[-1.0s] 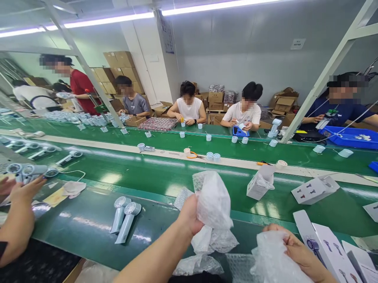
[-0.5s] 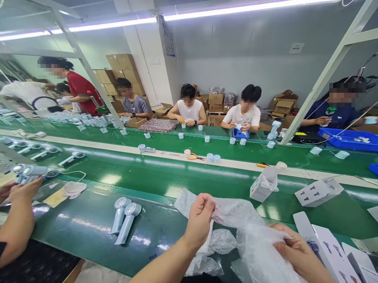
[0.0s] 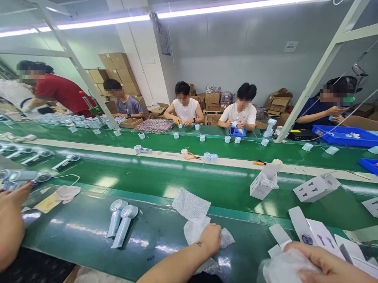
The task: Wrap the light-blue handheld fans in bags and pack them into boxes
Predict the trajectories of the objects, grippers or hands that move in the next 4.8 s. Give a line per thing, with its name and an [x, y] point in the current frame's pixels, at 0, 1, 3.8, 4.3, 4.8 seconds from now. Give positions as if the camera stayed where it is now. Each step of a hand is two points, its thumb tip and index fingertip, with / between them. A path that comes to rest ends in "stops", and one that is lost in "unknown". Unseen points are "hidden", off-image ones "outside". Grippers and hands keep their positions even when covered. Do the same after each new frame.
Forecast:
bunch of bubble-wrap bags: [286, 269] [256, 263] hidden [199, 250] [190, 246]
bubble-wrap bag: [224, 238] [203, 226] hidden hidden hidden
left hand: [224, 243]/[224, 236] [204, 237]/[198, 226] [211, 241]/[203, 212] [186, 236]/[190, 222] outside/[202, 270]
right hand: [301, 278]/[281, 252] [274, 273]/[250, 242] unknown

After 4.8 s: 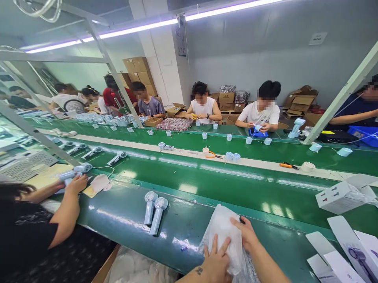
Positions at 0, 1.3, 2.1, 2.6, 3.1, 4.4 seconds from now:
light-blue handheld fan: [158, 214] [217, 228] [212, 220] stops
light-blue handheld fan: [149, 206] [149, 206] [166, 203] [320, 270] [295, 280] [294, 276]
bunch of bubble-wrap bags: [225, 240] [229, 229] stops
bubble-wrap bag: hidden hidden hidden [246, 238] hidden [274, 223]
left hand: [234, 280]/[235, 265] [211, 237]/[214, 228] [170, 210]/[171, 219] [251, 265]/[250, 250] unknown
right hand: [232, 216]/[234, 217] [226, 252]/[231, 219] [255, 228]/[253, 225] [312, 255]/[300, 258] outside/[273, 254] [288, 259]/[289, 263]

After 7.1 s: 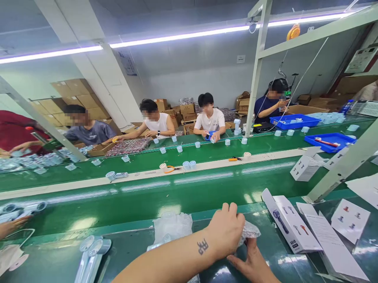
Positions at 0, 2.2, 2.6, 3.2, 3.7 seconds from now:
light-blue handheld fan: [96, 259] [186, 234] outside [193, 279] [209, 264]
bubble-wrap bag: hidden hidden [183, 265] [194, 238] [219, 224]
white fan box: [242, 253] [217, 177] stops
left hand: [235, 231]/[237, 223] outside [182, 266]/[187, 260] [194, 260]/[197, 262] [196, 244]/[202, 237]
right hand: [230, 250]/[239, 231] [204, 221]/[201, 228] [203, 272]/[196, 271] [205, 265]/[210, 252] [218, 248]/[220, 251]

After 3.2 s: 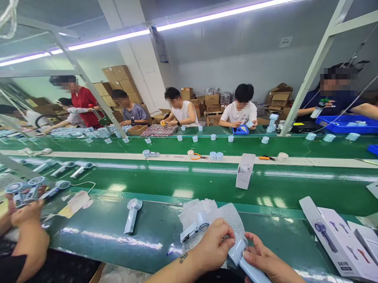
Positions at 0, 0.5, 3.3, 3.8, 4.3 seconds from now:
light-blue handheld fan: [245, 260] [260, 252] [241, 221] [250, 205] [256, 213]
bubble-wrap bag: [230, 223] [254, 218] [237, 220] [238, 203] [248, 210]
white fan box: outside outside outside outside [241, 227]
left hand: [231, 243]/[233, 245] [227, 229]/[232, 224] [233, 215]/[227, 224] [229, 197]/[226, 200] [228, 199]/[230, 198]
right hand: [243, 250]/[242, 241] [254, 239]/[253, 243] unknown

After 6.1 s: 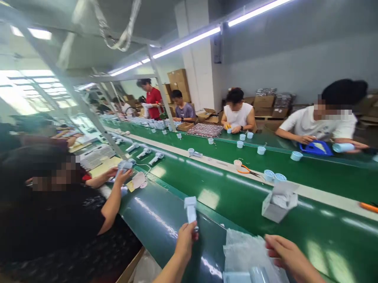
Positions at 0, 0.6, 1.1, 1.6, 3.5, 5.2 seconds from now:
light-blue handheld fan: [191, 215] outside outside hidden outside hidden
left hand: [197, 223]/[195, 229] outside outside outside outside unknown
right hand: [266, 234]/[265, 240] outside outside unknown

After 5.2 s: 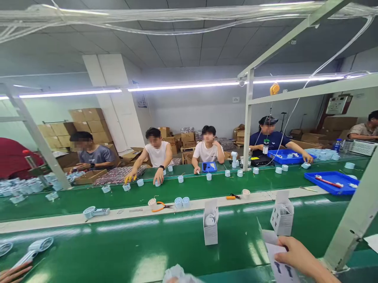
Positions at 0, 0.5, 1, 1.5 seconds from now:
bubble-wrap bag: hidden [219, 282] outside outside
white fan box: [281, 259] [256, 274] outside outside

